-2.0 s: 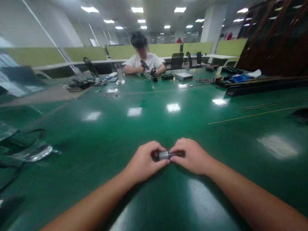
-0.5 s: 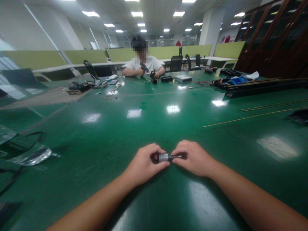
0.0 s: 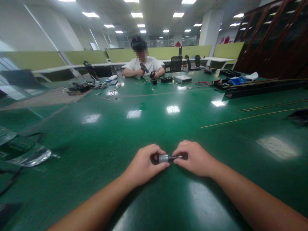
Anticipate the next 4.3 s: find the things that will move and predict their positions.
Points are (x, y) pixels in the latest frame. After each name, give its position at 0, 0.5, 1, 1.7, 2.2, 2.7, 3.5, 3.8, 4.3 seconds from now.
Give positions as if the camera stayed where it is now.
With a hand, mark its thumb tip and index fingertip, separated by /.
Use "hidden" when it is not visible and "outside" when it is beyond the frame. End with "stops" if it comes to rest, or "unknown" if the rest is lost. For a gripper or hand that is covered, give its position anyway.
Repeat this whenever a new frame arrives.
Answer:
black marker cap: (179, 157) (180, 157) (182, 155) (186, 154) (189, 152) (193, 150) (185, 154) (176, 157) (178, 158)
right hand: (175, 161)/(173, 160) (176, 161)/(174, 160) (179, 160)/(177, 160) (182, 159)/(180, 157) (184, 159)/(182, 157) (189, 155)/(186, 154) (179, 159)/(177, 158) (171, 163)/(170, 160) (173, 163)/(171, 161)

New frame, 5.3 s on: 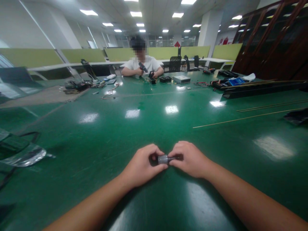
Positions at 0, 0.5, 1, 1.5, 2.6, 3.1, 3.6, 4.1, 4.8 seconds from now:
black marker cap: (175, 158) (176, 157) (177, 157) (178, 157) (182, 155) (185, 154) (187, 153) (189, 152) (175, 157)
right hand: (170, 163)/(168, 161) (171, 162)/(169, 161) (172, 162)/(170, 160) (174, 163)/(172, 160) (178, 160)/(176, 159) (179, 159)/(178, 157) (181, 159)/(179, 157) (185, 158)/(182, 156) (169, 163)/(167, 159)

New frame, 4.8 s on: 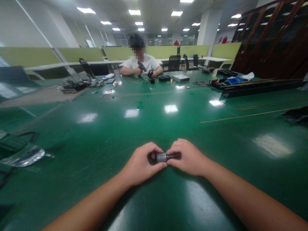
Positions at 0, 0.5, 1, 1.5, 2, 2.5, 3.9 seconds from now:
right hand: (168, 162)/(166, 158) (170, 161)/(169, 159) (169, 161)/(169, 159) (170, 162)/(169, 160) (171, 162)/(170, 161) (172, 162)/(171, 161) (175, 161)/(174, 159)

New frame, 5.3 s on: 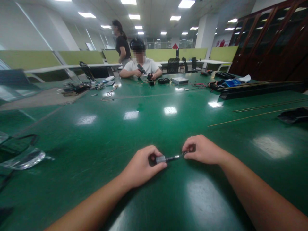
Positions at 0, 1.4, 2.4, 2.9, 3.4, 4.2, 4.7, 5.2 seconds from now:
black marker cap: (188, 151) (175, 159) (175, 158) (176, 159) (178, 158) (180, 157) (183, 156) (185, 155)
right hand: (185, 157)/(183, 155) (170, 163)/(169, 161) (171, 163)/(171, 162) (172, 163)/(172, 162) (174, 163)/(173, 161) (177, 162)/(175, 160) (180, 161)/(178, 160) (182, 161)/(180, 159)

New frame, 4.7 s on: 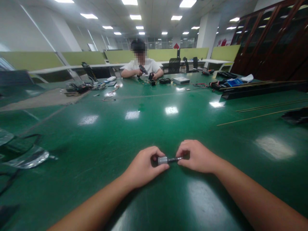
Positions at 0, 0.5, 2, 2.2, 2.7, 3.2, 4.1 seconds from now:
black marker cap: (183, 157) (185, 156) (175, 159) (176, 160) (175, 160) (176, 159) (179, 159)
right hand: (180, 162)/(178, 161) (182, 161)/(180, 160) (171, 166)/(168, 160) (173, 166)/(169, 161) (171, 165)/(169, 163) (171, 164)/(170, 163) (175, 164)/(173, 162)

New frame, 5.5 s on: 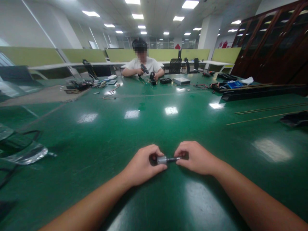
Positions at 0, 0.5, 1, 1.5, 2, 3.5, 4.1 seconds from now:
black marker cap: (181, 157) (184, 155) (185, 155) (188, 154) (174, 158) (177, 159) (178, 158)
right hand: (178, 161)/(176, 160) (181, 161)/(179, 160) (182, 161)/(180, 159) (186, 159)/(183, 157) (170, 165)/(167, 160) (173, 163)/(171, 162) (175, 163)/(172, 161)

